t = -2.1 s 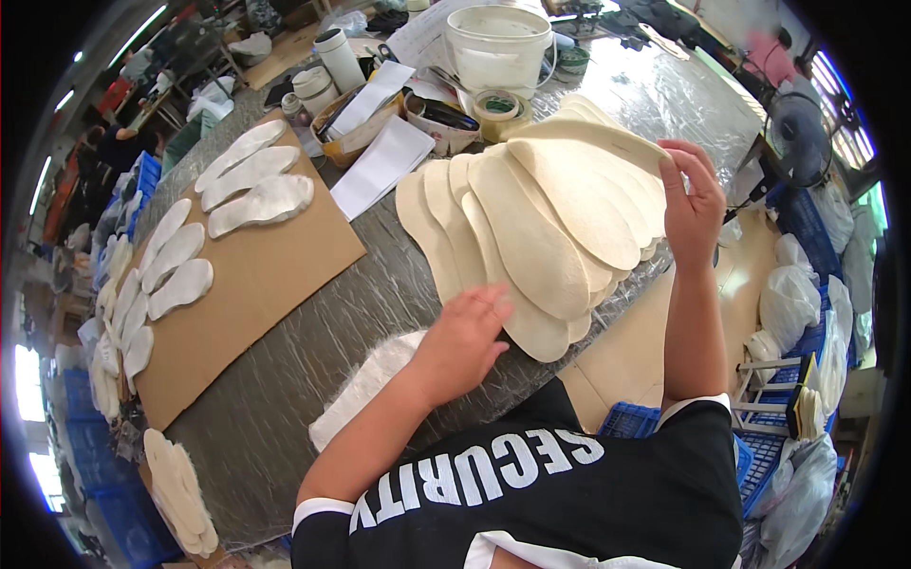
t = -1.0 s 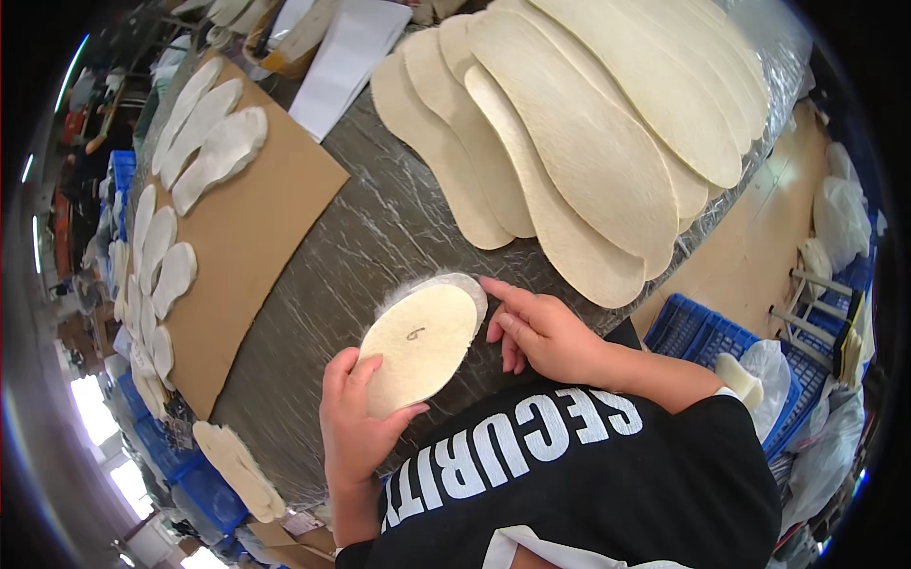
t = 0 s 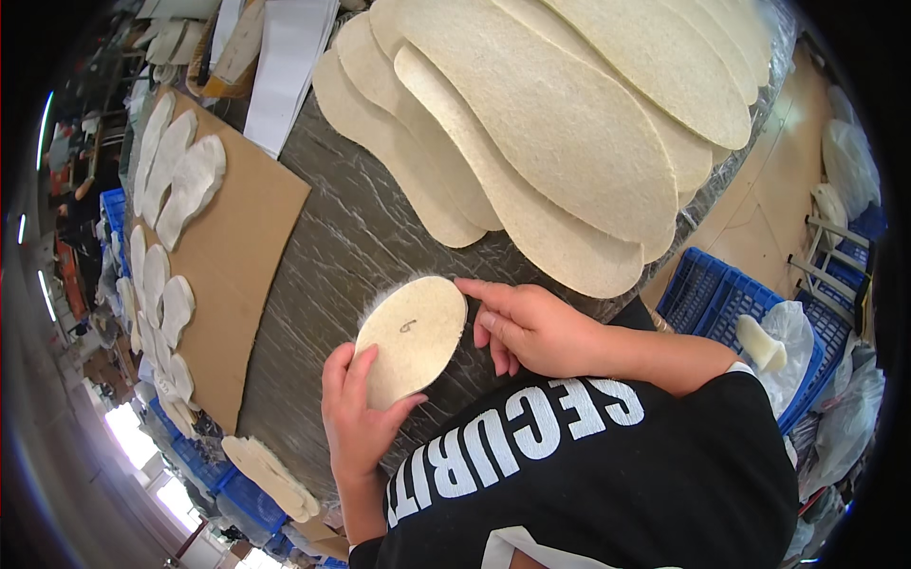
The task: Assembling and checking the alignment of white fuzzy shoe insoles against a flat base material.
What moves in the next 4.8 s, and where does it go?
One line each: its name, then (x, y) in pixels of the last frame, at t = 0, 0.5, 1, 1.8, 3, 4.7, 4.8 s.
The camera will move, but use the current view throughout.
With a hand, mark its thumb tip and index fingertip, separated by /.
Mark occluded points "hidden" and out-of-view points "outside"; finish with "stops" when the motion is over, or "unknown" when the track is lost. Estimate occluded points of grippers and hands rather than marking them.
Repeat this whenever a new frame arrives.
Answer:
cream flat insole base marked 6: (404, 347) (408, 344) (412, 365) (420, 364) (407, 338) (380, 352) (380, 353)
white fuzzy insole: (399, 289) (399, 289) (357, 328) (364, 336) (370, 346) (339, 370) (339, 370)
left hand: (419, 402)/(368, 352) (427, 400)/(376, 348) (404, 410)/(368, 367) (383, 386)/(375, 382) (346, 381)/(348, 377) (352, 381)/(356, 376) (353, 380)/(357, 376)
right hand: (483, 319)/(452, 288) (481, 351)/(450, 269) (494, 374)/(405, 322) (502, 376)/(429, 312) (412, 388)/(344, 379) (410, 374)/(339, 352) (410, 374)/(339, 353)

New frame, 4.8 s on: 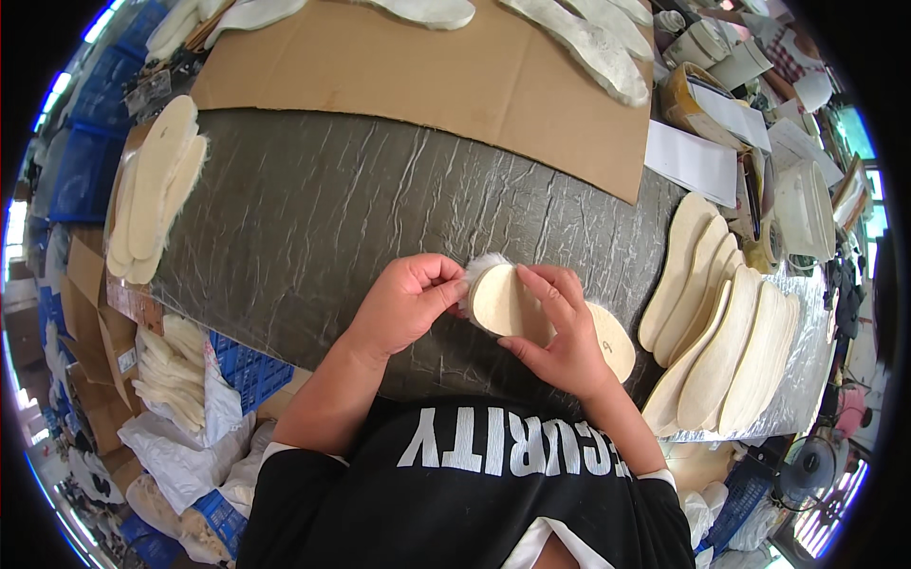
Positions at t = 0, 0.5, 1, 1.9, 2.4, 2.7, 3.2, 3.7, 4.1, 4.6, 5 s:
cream flat insole base marked 6: (538, 313) (540, 318) (545, 330) (551, 336) (535, 327) (543, 338) (535, 372) (540, 380) (496, 354) (487, 358) (530, 376)
white fuzzy insole: (484, 270) (483, 276) (497, 296) (534, 327) (524, 319) (535, 359) (528, 382) (533, 389) (483, 361) (481, 366) (519, 385)
left hand: (463, 286)/(469, 287) (463, 294)/(467, 299) (457, 340)/(455, 310) (438, 334)/(436, 323) (456, 334)/(449, 262) (479, 339)/(505, 300) (469, 347)/(510, 331) (465, 346)/(483, 333) (458, 347)/(464, 328) (475, 364)/(490, 343) (457, 361)/(470, 353)
right hand: (506, 341)/(519, 270) (502, 344)/(513, 274) (490, 353)/(518, 267) (496, 340)/(505, 321) (515, 278)/(515, 289) (500, 279)/(482, 293) (468, 311)/(453, 319) (482, 307)/(466, 310) (496, 388)/(510, 361) (485, 379)/(502, 360) (533, 417)/(549, 378)

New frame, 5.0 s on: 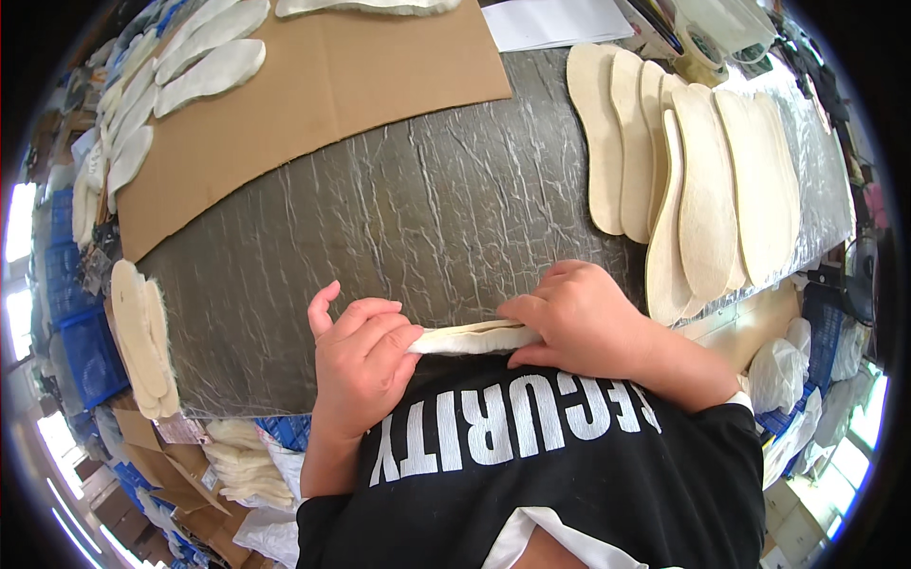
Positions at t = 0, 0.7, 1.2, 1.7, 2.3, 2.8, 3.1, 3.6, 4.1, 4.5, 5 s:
cream flat insole base marked 6: (491, 327) (486, 322) (479, 324) (450, 316) (446, 308) (459, 308) (207, 286) (138, 329) (140, 338) stops
white fuzzy insole: (484, 341) (487, 336) (476, 321) (436, 309) (436, 296) (465, 287) (221, 264) (148, 327) (146, 340) hidden hidden
cream flat insole base marked 6: (705, 192) (705, 192) (705, 192) (705, 192) (705, 192) (705, 192) (705, 192) (705, 192) (705, 192) (705, 192) (752, 175)
left hand: (411, 348)/(413, 337) (460, 345)/(460, 332) (444, 319)/(433, 285) (448, 341)/(413, 256) (399, 324)/(376, 264) (406, 343)/(398, 321) (213, 344)/(202, 331) (170, 365)/(154, 360) (164, 342)/(148, 336) (400, 211)/(402, 188) (609, 271)/(635, 238)
right hand: (519, 365)/(515, 319) (514, 351)/(522, 326) (519, 313)/(524, 231) (447, 362)/(419, 264) (469, 340)/(450, 269) (523, 313)/(539, 240) (532, 301)/(540, 235) (535, 296)/(542, 237) (610, 282)/(648, 230) (640, 285)/(674, 243) (762, 254)/(770, 250)

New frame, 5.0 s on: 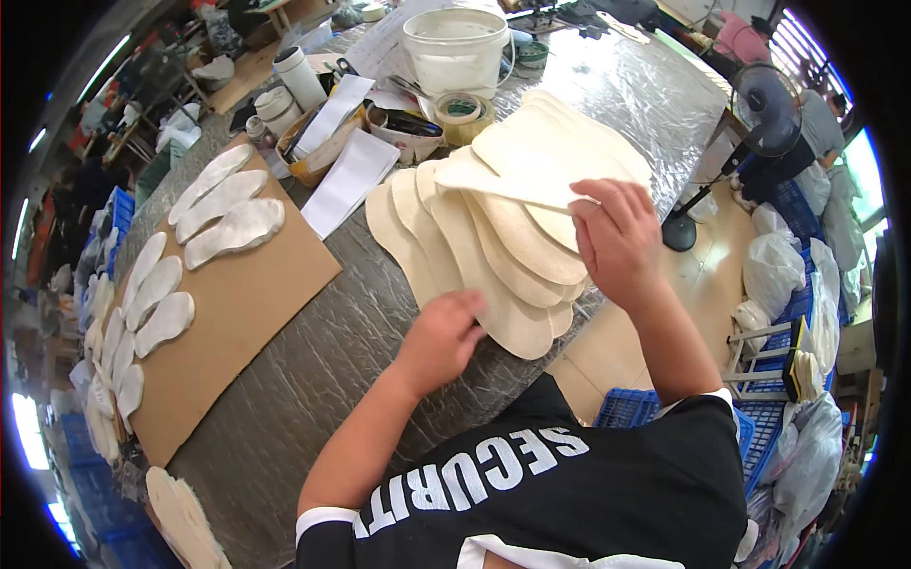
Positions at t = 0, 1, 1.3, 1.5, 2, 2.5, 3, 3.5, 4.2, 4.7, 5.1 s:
cream flat insole base marked 6: (520, 185) (356, 394) (361, 397) (370, 416) (394, 434) (361, 428) (349, 408) (353, 408) (355, 408) (360, 406) (367, 397)
white fuzzy insole: (164, 323) (164, 323) (166, 324) (223, 347) (406, 351) (406, 351) (406, 351) (406, 351) (406, 351) (406, 351) (416, 347)
left hand: (478, 343)/(480, 306) (204, 337)/(200, 336) (197, 330)/(197, 332) (266, 352)/(265, 357) (403, 427)/(383, 407) (368, 465)/(332, 429) (337, 444)/(317, 410) (345, 439)/(324, 404) (344, 443)/(326, 404) (357, 443)/(334, 404) (365, 435)/(342, 402)
right hand: (572, 235)/(575, 225) (439, 397)/(427, 390) (448, 396)/(436, 396) (456, 399)/(445, 399) (461, 417)/(449, 413) (396, 375)/(398, 369) (434, 386)/(416, 362) (430, 392)/(407, 370) (429, 389)/(407, 370) (431, 388)/(410, 363) (437, 394)/(419, 359)

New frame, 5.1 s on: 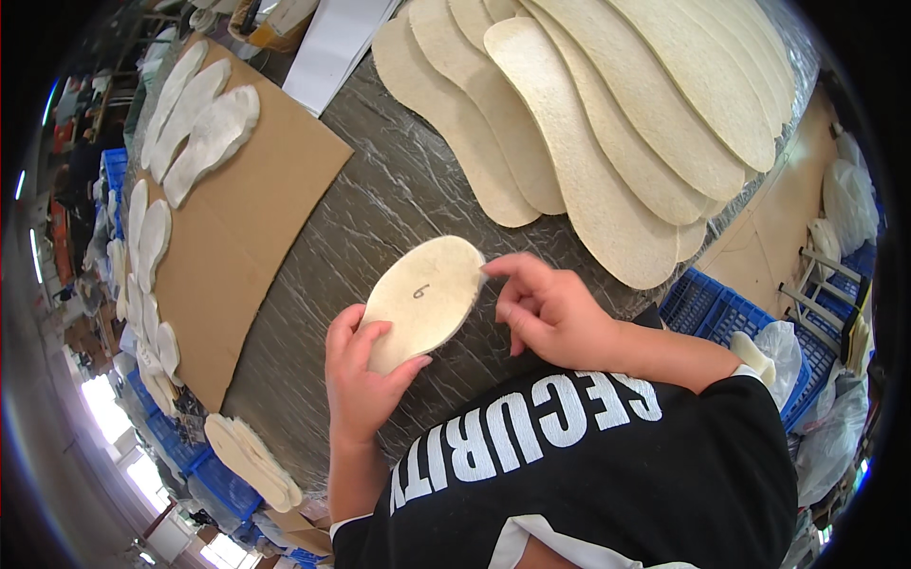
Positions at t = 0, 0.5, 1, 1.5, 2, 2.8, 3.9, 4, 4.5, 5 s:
cream flat insole base marked 6: (416, 307) (423, 302) (438, 300) (444, 302) (444, 303) (451, 338) (445, 344) (442, 344) (432, 335) (406, 349)
white fuzzy insole: (475, 287) (477, 299) (468, 341) hidden hidden (398, 319) (401, 333) (395, 337) (372, 341) (366, 361)
left hand: (415, 364)/(382, 330) (429, 361)/(392, 330) (447, 359)/(405, 328) (455, 359)/(414, 323) (458, 363)/(416, 320) (406, 364)/(394, 364) (404, 361)/(391, 349) (399, 370)/(380, 352) (367, 372)/(362, 364) (371, 358)/(384, 351)
right hand: (505, 318)/(479, 267) (513, 353)/(465, 324) (508, 357)/(464, 335) (515, 355)/(509, 345) (503, 328)/(488, 295) (527, 354)/(452, 276) (502, 361)/(425, 304) (504, 358)/(427, 301) (459, 385)/(375, 330) (432, 369)/(345, 343)

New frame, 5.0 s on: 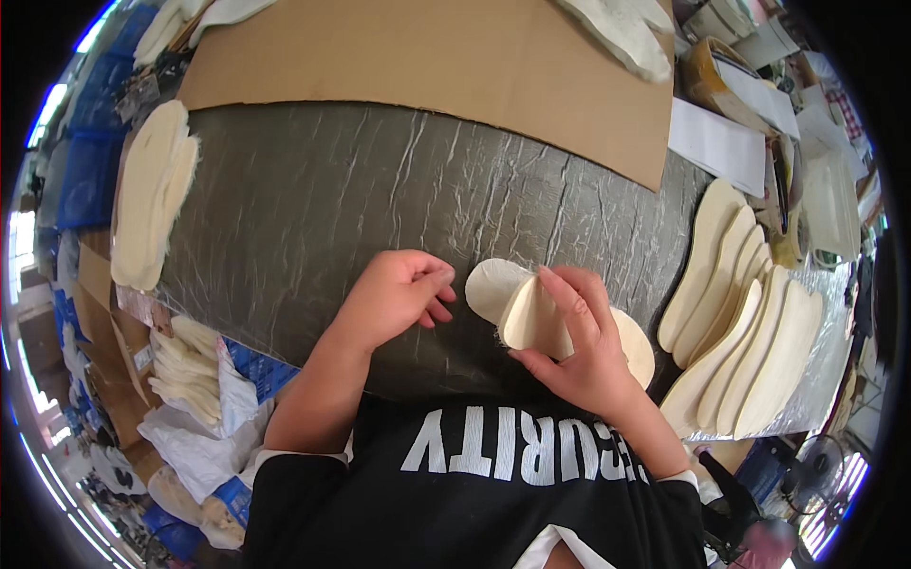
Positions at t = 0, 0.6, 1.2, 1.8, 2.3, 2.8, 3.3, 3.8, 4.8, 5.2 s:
cream flat insole base marked 6: (562, 330) (566, 328) (564, 325) (566, 325) (554, 334) (575, 324) (560, 354) (519, 337) stops
white fuzzy insole: (494, 289) (505, 290) (508, 287) (514, 281) (504, 284) (561, 339) (541, 364) (502, 351) (522, 370) (520, 373)
left hand: (446, 274)/(451, 279) (484, 292)/(485, 300) (490, 299)/(494, 309) (487, 311)/(485, 310) (479, 303)/(479, 300) (514, 302)/(544, 277) (471, 308)/(482, 293) (438, 310)/(430, 294) (493, 353)/(498, 344) (491, 348)/(495, 341)
right hand: (522, 352)/(538, 271) (529, 347)/(542, 274) (529, 351)/(538, 275) (518, 338)/(532, 258) (509, 279)/(510, 274) (543, 215)/(518, 234) (534, 265)/(506, 278) (535, 384)/(538, 348) (530, 364)/(533, 349) (526, 373)/(522, 348)

